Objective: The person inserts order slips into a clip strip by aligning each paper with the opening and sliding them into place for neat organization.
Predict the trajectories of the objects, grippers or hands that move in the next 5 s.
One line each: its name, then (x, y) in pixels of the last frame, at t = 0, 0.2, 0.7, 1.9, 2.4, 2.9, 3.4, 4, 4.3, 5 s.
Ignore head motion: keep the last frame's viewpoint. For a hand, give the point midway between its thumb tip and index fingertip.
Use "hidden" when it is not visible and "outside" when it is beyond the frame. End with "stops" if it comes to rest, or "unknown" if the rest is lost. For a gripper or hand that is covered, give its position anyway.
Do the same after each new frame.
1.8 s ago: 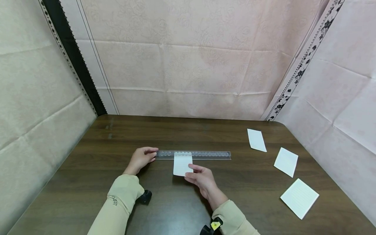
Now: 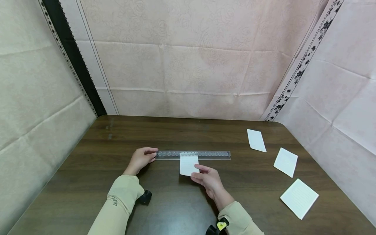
white lined order slip: (189, 166) (190, 166) (192, 166) (196, 166) (198, 166) (200, 166) (202, 166) (204, 166) stops
right hand: (192, 170) (193, 170) (196, 170) (200, 170) (201, 170) (204, 170) (205, 170) (208, 170) (209, 170) (211, 170)

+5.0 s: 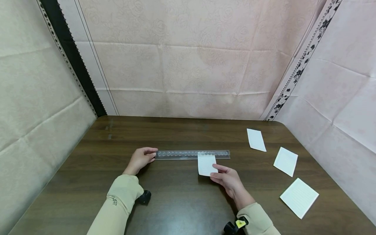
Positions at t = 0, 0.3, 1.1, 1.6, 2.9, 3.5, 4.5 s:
white lined order slip: (207, 166) (208, 166) (211, 166) (212, 166) (217, 166) (219, 166) (222, 165)
right hand: (211, 170) (212, 170) (215, 170) (216, 170) (221, 169) (223, 169) (227, 169)

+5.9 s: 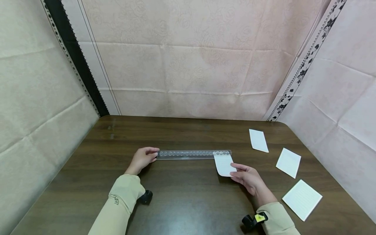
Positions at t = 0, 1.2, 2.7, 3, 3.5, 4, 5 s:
white lined order slip: (302, 200) (302, 200) (308, 199) (316, 200) (304, 200) (312, 201) (311, 198)
right hand: (230, 169) (250, 166) (280, 172) (289, 174) (306, 179) (311, 185) (306, 195)

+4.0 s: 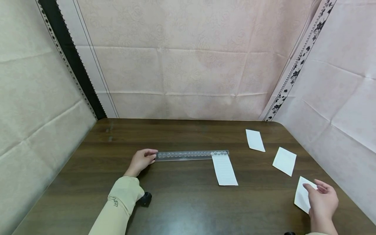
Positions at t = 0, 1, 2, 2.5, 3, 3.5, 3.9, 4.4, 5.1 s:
white lined order slip: (308, 197) (307, 194) (299, 190) (290, 178) (278, 170) (271, 167) (267, 165) (261, 162) (251, 160)
right hand: (307, 181) (302, 192) (296, 183) (287, 179) (277, 172) (270, 169) (267, 167) (261, 163) (253, 160)

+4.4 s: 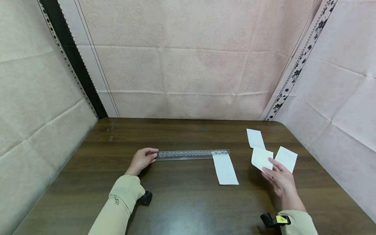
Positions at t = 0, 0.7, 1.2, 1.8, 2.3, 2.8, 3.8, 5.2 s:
white lined order slip: (262, 161) (252, 160) (245, 158) (238, 158) (233, 158) (226, 157) (217, 157) (203, 159)
right hand: (262, 162) (254, 160) (248, 158) (241, 158) (236, 158) (229, 157) (218, 156) (205, 158)

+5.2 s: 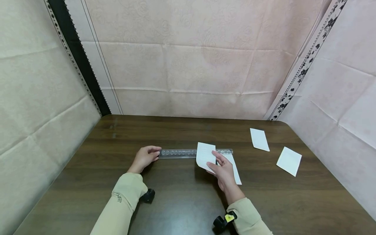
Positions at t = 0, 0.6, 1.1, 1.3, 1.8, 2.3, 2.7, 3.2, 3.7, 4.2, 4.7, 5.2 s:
white lined order slip: (206, 159) (199, 159) (195, 160) (193, 161) (189, 161) (186, 163) (183, 163) (178, 164) (175, 166) (172, 167) (171, 168) (169, 169)
right hand: (208, 158) (201, 158) (197, 159) (195, 159) (192, 160) (188, 161) (185, 162) (180, 163) (177, 164) (174, 165) (172, 166) (170, 167)

